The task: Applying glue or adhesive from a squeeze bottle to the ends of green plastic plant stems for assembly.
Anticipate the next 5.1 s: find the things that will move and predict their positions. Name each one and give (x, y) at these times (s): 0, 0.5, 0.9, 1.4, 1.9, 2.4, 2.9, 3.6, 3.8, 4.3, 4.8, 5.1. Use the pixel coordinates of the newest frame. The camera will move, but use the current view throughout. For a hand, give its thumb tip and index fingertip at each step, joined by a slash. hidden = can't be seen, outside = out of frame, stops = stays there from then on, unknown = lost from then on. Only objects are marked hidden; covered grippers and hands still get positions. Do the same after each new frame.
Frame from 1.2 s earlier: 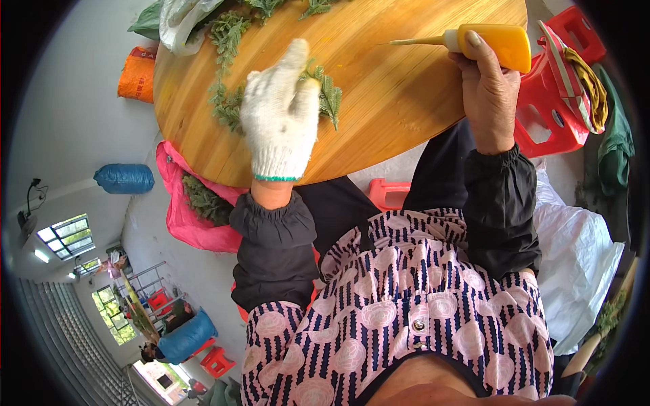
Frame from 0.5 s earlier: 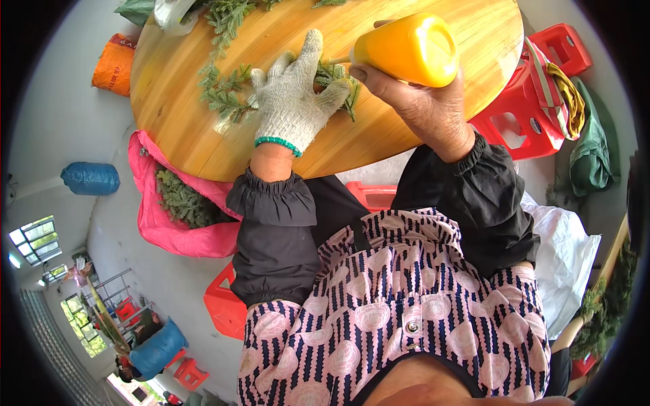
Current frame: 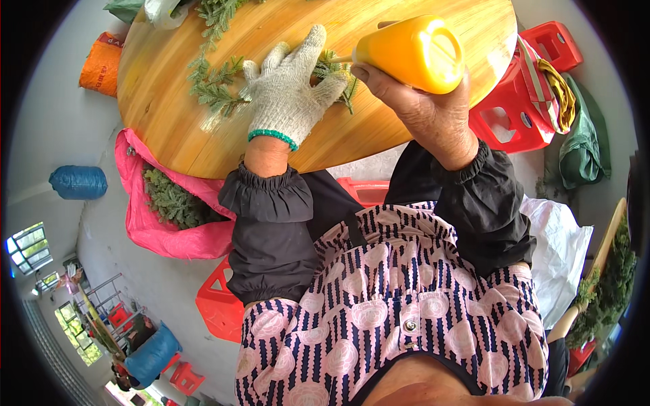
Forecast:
yellow glue squeeze bottle: (410, 54) (418, 87) (432, 109) (441, 129) (444, 141) (516, 136) (539, 208) (532, 212) (543, 206) (486, 205) (421, 194) (398, 198)
green plastic plant sprig: (335, 73) (331, 76) (333, 77) (339, 80) (326, 82) (308, 80) (468, 174) hidden hidden hidden hidden hidden
left hand: (337, 81)/(315, 33) (340, 97)/(321, 40) (342, 99)/(321, 39) (335, 84)/(327, 42) (311, 79)/(311, 43) (290, 76)/(291, 42) (447, 165)/(446, 156) (452, 200)/(459, 189) (435, 222)/(454, 204) (391, 153)/(401, 138) (340, 119)/(342, 93) (324, 123)/(319, 93)
right hand: (365, 84)/(355, 74) (365, 106)/(364, 98) (373, 127)/(381, 117) (385, 135)/(404, 110) (389, 145)/(406, 119) (512, 134)/(502, 117) (540, 202)/(539, 197) (536, 209)/(532, 202) (548, 201)/(543, 189) (454, 196)/(498, 163) (391, 185)/(466, 160) (379, 184)/(429, 152)

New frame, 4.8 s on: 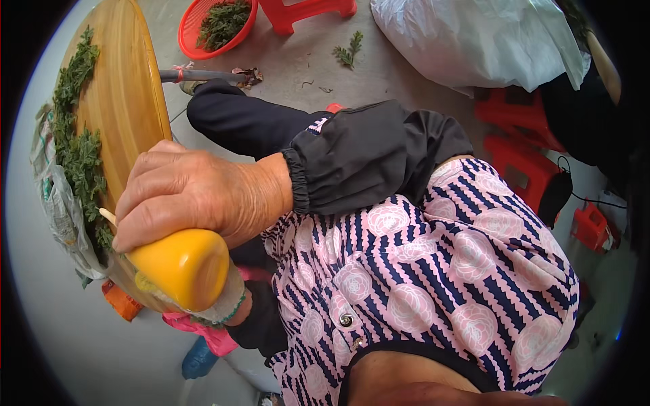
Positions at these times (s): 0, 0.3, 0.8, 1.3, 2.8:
yellow glue squeeze bottle: (179, 262) (186, 269) (137, 105) (157, 90) (130, 164)
small green plastic plant sprig: hidden hidden (107, 181) (142, 205) (154, 176)
left hand: (170, 230)/(168, 204) (176, 235)/(168, 213) (120, 198)/(107, 193) (156, 213)/(134, 206) (162, 174)/(127, 181)
right hand: (168, 276)/(132, 255) (180, 269)/(140, 259) (131, 150)/(117, 115) (145, 123)/(143, 112) (142, 200)/(128, 181)

